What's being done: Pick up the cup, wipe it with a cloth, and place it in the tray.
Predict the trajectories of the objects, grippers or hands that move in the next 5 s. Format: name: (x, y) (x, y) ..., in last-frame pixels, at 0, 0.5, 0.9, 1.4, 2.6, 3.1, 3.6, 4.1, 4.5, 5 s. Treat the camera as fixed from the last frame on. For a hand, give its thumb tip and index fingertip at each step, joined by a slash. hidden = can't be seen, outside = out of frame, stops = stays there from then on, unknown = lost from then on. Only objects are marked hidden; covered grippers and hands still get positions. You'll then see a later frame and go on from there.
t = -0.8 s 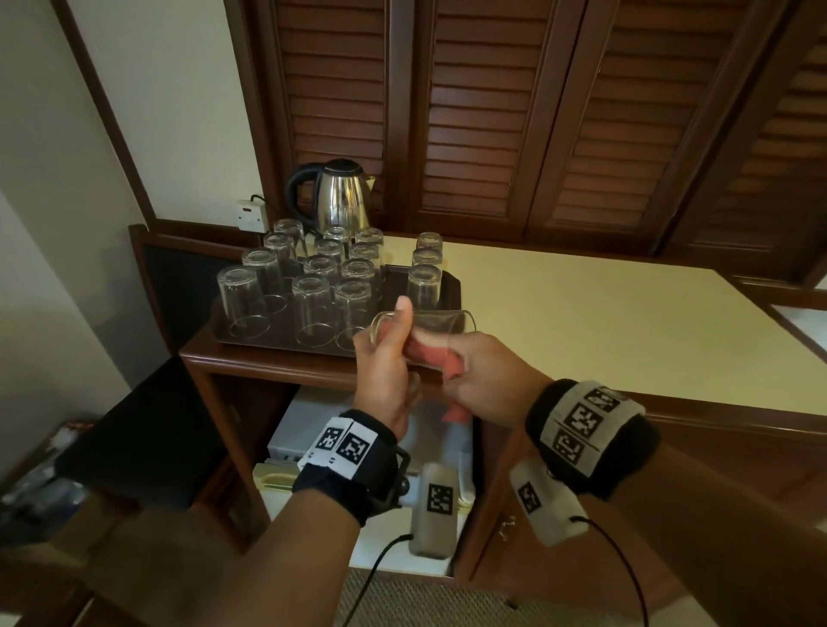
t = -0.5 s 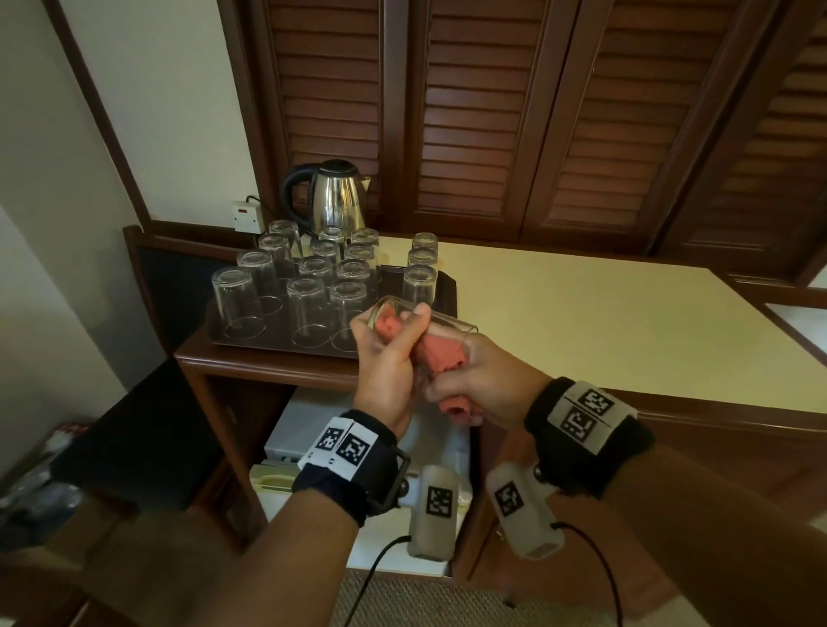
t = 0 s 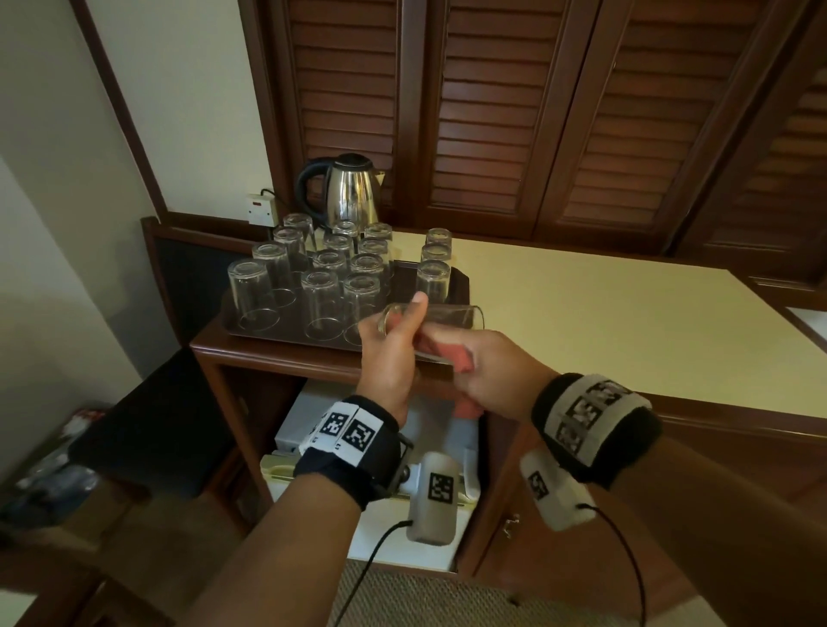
clear drinking glass: (433, 327) (430, 331) (431, 323) (428, 333) (432, 317) (445, 307) (439, 310) (433, 313) stops
red cloth: (456, 362) (448, 378) (446, 368) (441, 364) (445, 357) (457, 328) hidden hidden hidden (479, 403)
left hand: (434, 286)/(404, 305) (434, 301)/(400, 306) (437, 297)/(403, 295) (437, 314)/(403, 310) (442, 294)/(407, 295) (440, 281)/(440, 299) unknown
right hand: (448, 378)/(399, 330) (439, 402)/(394, 359) (443, 387)/(398, 354) (430, 396)/(395, 343) (432, 391)/(397, 335) (443, 356)/(431, 291) unknown

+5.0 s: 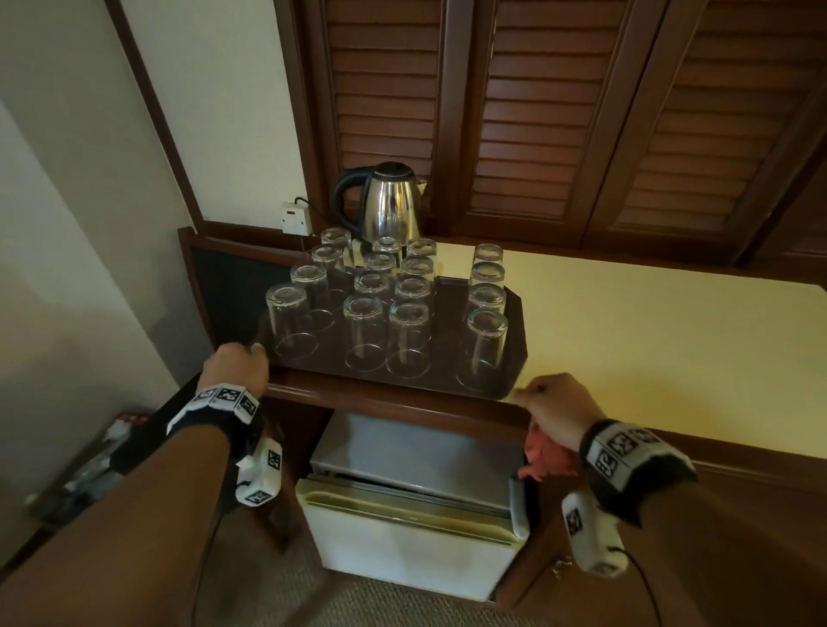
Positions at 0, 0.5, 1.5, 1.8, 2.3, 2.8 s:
clear drinking glass: (482, 348) (482, 348) (711, 346) (728, 328) (732, 309) (732, 308)
red cloth: (544, 454) (522, 429) (750, 422) (766, 399) (763, 378) (784, 375)
dark brown tray of glasses: (394, 330) (400, 330) (595, 324) (617, 309) (630, 293) (630, 293)
left hand: (257, 346)/(256, 370) (269, 357)/(261, 368) (471, 348)/(466, 345) (495, 329)/(489, 324) (512, 309)/(513, 309) (528, 309)/(513, 316)
right hand: (511, 389)/(519, 412) (508, 384)/(514, 391) (724, 386)/(733, 395) (745, 368)/(755, 376) (748, 348)/(754, 351) (775, 347)/(772, 365)

